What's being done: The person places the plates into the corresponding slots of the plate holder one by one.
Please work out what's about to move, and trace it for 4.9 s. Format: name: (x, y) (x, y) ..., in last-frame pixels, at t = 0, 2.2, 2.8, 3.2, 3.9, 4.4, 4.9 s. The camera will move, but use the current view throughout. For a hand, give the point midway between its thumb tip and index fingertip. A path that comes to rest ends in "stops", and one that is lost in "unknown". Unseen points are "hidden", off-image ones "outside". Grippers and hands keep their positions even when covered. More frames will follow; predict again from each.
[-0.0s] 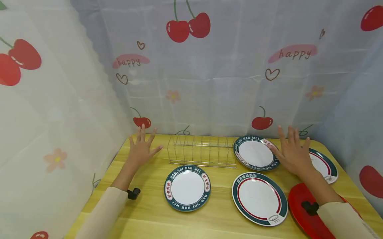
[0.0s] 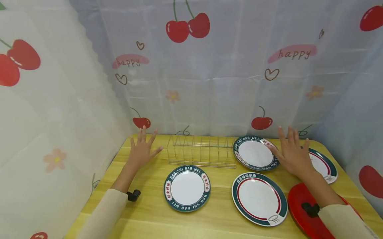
red plate: (317, 214) hidden hidden (314, 192) (272, 173) (256, 165) (239, 155)
left hand: (161, 140) (173, 159) stops

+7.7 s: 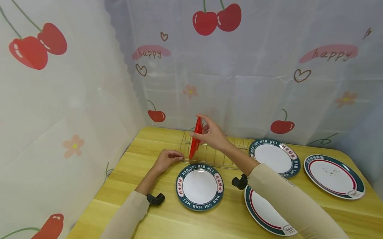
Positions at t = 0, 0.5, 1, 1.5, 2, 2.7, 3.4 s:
right hand: (195, 124) (195, 128) (202, 134) (216, 142) (237, 145) (267, 138) (298, 135)

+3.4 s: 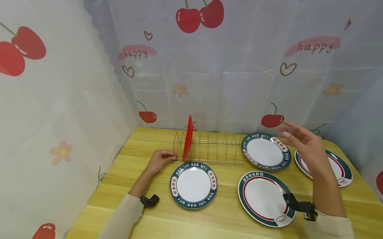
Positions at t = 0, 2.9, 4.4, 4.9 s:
stained teal-rimmed plate with red ring: (325, 167) hidden (327, 155) (321, 144)

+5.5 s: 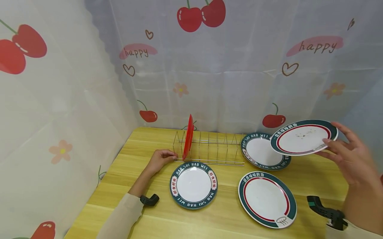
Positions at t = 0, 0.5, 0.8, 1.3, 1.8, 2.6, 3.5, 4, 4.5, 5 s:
stained teal-rimmed plate with red ring: (304, 138) (292, 136) (284, 136) (270, 136) (255, 136) (219, 131) (198, 136) stops
right hand: (331, 131) (316, 129) (309, 129) (295, 129) (278, 128) (232, 119) (201, 123) (198, 127) (198, 129) (210, 143)

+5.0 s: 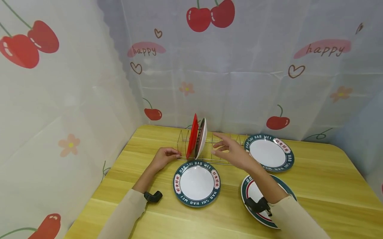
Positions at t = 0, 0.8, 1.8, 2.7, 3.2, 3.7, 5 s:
teal-rimmed plate with red ring: (268, 200) (268, 200) (268, 200) (270, 200) (264, 200) (263, 199) (257, 178)
right hand: (215, 142) (252, 162) (284, 179) (288, 186) (282, 186) (279, 184) (280, 164)

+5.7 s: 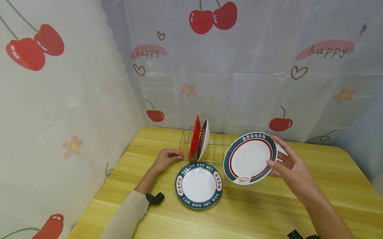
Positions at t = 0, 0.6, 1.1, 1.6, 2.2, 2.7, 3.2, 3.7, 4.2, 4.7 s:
teal-rimmed plate with red ring: (250, 158) (236, 142) (224, 137) (215, 136) (212, 139) stops
right hand: (271, 149) (253, 133) (235, 127) (221, 126) (214, 130) (215, 132) (217, 134) (228, 141) (248, 134) (270, 132)

